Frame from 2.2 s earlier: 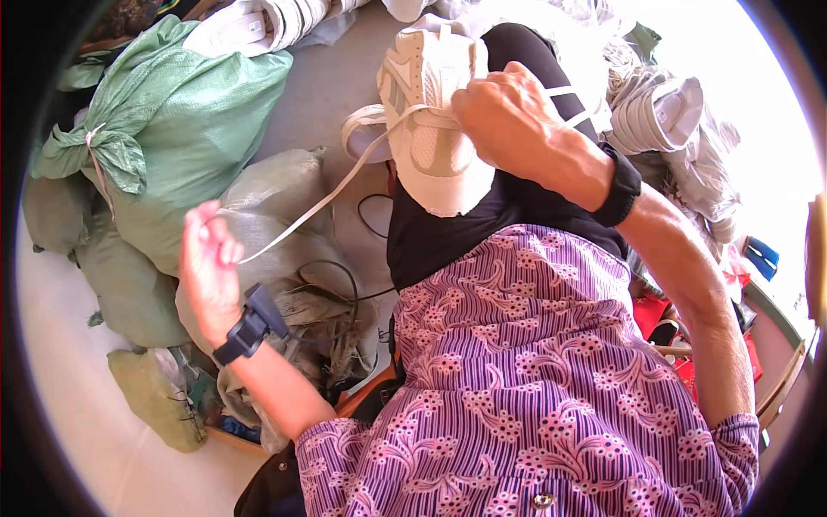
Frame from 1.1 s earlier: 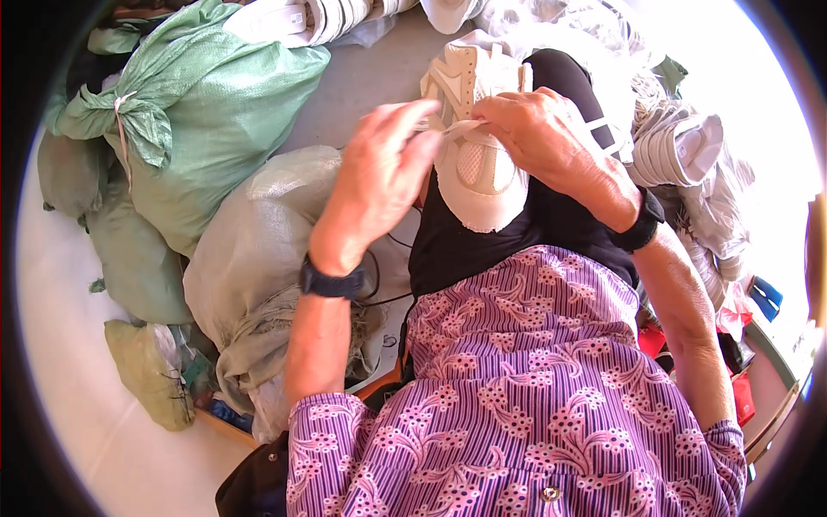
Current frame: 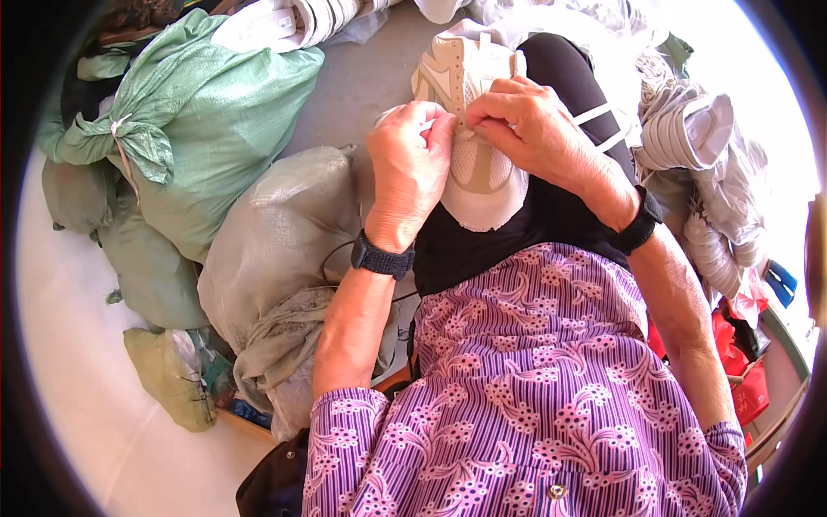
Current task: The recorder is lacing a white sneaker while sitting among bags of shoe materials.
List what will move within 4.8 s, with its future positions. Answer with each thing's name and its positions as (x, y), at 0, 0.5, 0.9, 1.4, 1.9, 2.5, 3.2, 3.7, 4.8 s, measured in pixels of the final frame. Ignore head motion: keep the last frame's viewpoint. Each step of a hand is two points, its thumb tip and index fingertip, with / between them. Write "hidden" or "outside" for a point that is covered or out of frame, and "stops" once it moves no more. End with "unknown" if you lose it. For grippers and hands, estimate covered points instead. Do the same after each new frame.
white sneaker upper: (478, 137) (481, 140) (476, 141) (480, 144) (477, 143) (484, 133) (466, 133) (458, 131) (452, 131)
white flat shoelace: (461, 132) (507, 142) (503, 137) (500, 141) (485, 131) (510, 131) (486, 140) (482, 132) (479, 135)
left hand: (447, 117)/(439, 114) (454, 108)/(481, 68) (458, 109)/(486, 66) (450, 137)/(461, 104) (464, 148)/(440, 127) (472, 128)/(444, 117) (464, 105)/(465, 119) (471, 113)/(472, 109) (472, 126)/(467, 116)
right hand: (484, 121)/(476, 119) (493, 93)/(488, 85) (500, 91)/(488, 79) (503, 103)/(486, 87) (478, 107)/(474, 108) (495, 25)/(486, 22) (505, 130)/(515, 132) (489, 135)/(483, 106) (493, 138)/(496, 123)

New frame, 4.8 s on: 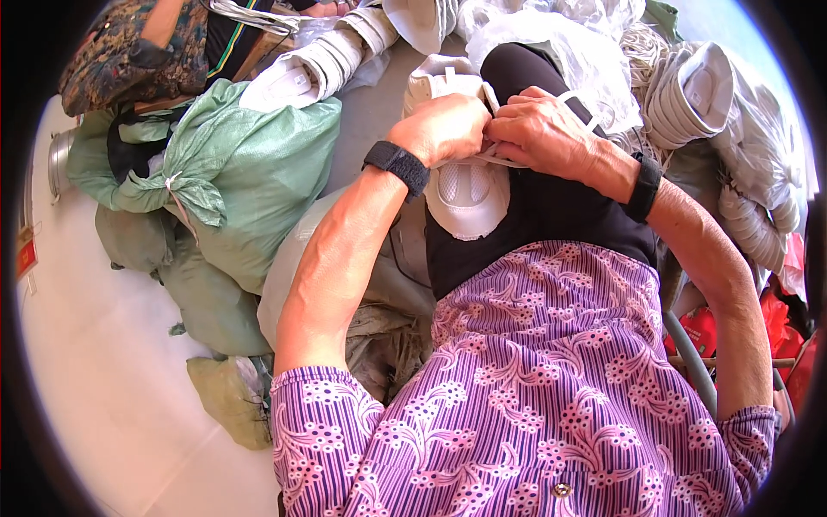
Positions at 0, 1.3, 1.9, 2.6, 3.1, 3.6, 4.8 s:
white sneaker upper: (463, 153) (476, 148) (481, 149) (482, 141) (478, 147) stops
white flat shoelace: (488, 153) (500, 149) (505, 151) (524, 89) (490, 111) (482, 134) (493, 121)
left hand: (482, 145)/(477, 136) (474, 92)/(484, 91) (494, 112)/(469, 93) (515, 178)/(430, 119) (456, 143)/(458, 135) (459, 154)/(457, 146) (492, 151)/(487, 142)
right hand: (500, 152)/(499, 138) (463, 72)/(463, 79) (472, 75)/(468, 85) outside outside (475, 92)/(459, 82) (507, 108)/(500, 98)

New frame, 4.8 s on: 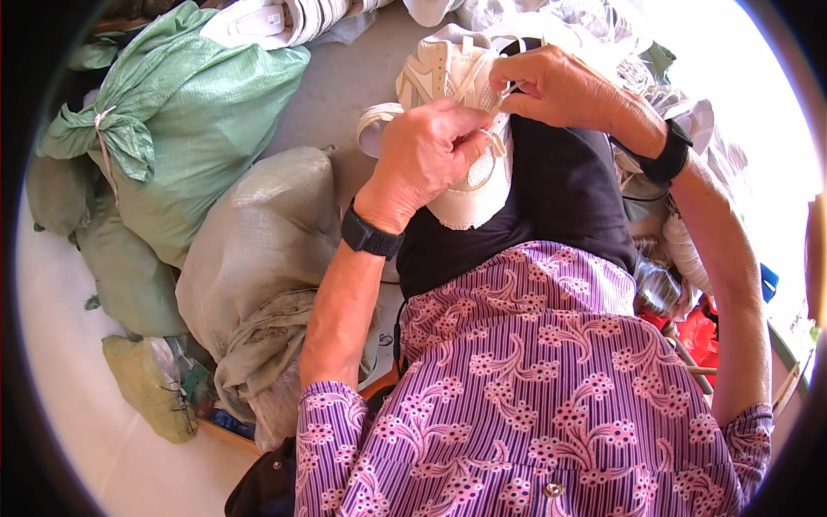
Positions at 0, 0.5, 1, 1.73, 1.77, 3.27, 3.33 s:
white sneaker upper: (465, 132) (466, 133) (464, 132) (462, 130) (462, 130) (487, 134) (484, 134)
white flat shoelace: (491, 106) (498, 131) (497, 114) (474, 104) (473, 105) (492, 81) (488, 82)
left hand: (483, 135)/(480, 125) (478, 131)/(477, 119) (481, 139)/(475, 131) (480, 135)/(448, 82) (481, 135)/(444, 77) (490, 51)/(494, 70) (486, 51)/(491, 68)
right hand: (509, 97)/(502, 85) (510, 142)/(506, 136) (520, 110)/(520, 99) (506, 68)/(511, 65) (508, 73)/(512, 70) (514, 77)/(500, 62) (513, 76)/(496, 58)

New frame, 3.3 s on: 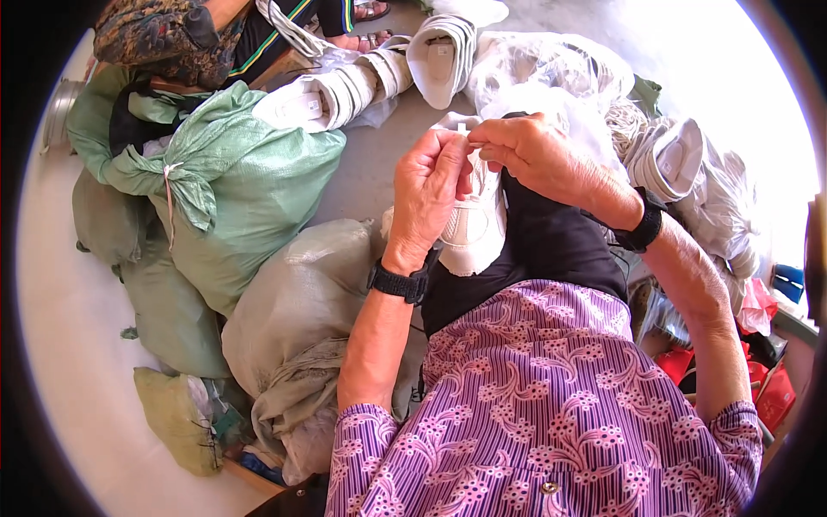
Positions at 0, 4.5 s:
left hand: (464, 138)/(472, 149) (430, 108)/(447, 103)

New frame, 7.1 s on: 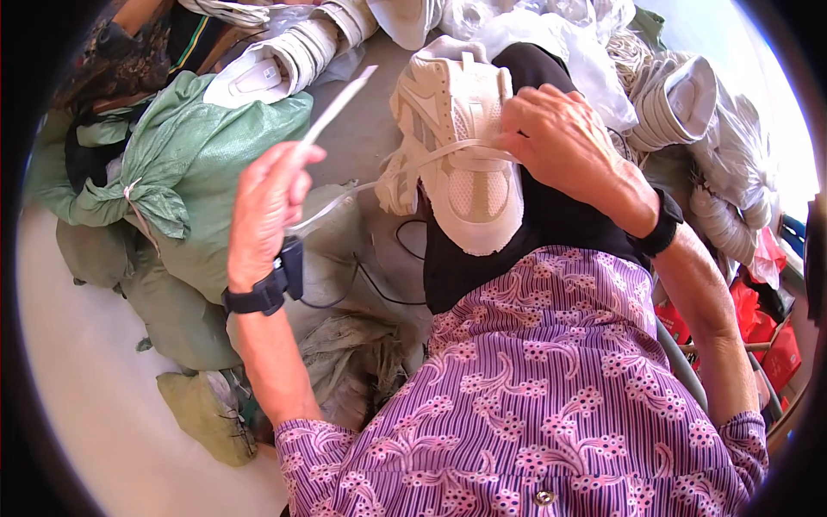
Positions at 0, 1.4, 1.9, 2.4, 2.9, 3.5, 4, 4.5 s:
white sneaker upper: (465, 149) (462, 152) (471, 150) (461, 149) (452, 170) (452, 170) (461, 164) (467, 158)
white flat shoelace: (388, 174) (454, 145) (382, 162) (278, 220) (392, 161) (384, 178) (458, 138) (455, 139)
left hand: (299, 151)/(314, 158) (413, 149)/(422, 182) (283, 179)/(288, 188) (93, 288)/(99, 280) (361, 172)/(383, 184) (307, 187)/(322, 190) (449, 129)/(456, 106) (441, 133)/(437, 137)
right hand: (514, 137)/(505, 125) (474, 121)/(469, 119) (478, 147)/(479, 146) (469, 138)/(459, 133) (407, 145)/(380, 151) (466, 184)/(459, 189) (464, 128)/(461, 127) (486, 142)/(477, 137)

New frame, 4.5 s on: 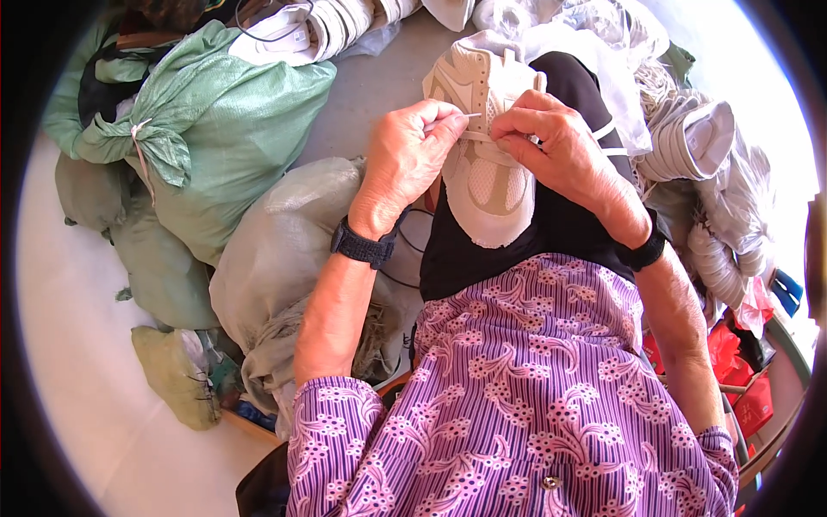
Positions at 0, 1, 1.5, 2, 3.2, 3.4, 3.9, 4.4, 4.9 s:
white flat shoelace: (478, 129) (474, 138) (475, 141) (520, 138) (514, 137) (513, 138) (517, 138) (514, 124) (516, 116)
left hand: (466, 120)/(460, 125) (458, 131)/(460, 148) (467, 133)/(467, 151) (459, 106)/(446, 114) (499, 138)/(495, 142) (496, 106)/(487, 102) (510, 81)/(504, 68) (502, 79)/(496, 76) (477, 47)/(479, 50)
right hand: (508, 137)/(501, 131) (491, 117)/(478, 109) (490, 122)/(493, 120) (590, 93)/(590, 88) (523, 140)/(516, 121) (525, 142)/(521, 124) (528, 58)/(527, 67) (559, 28)/(542, 37) (520, 51)/(498, 59)

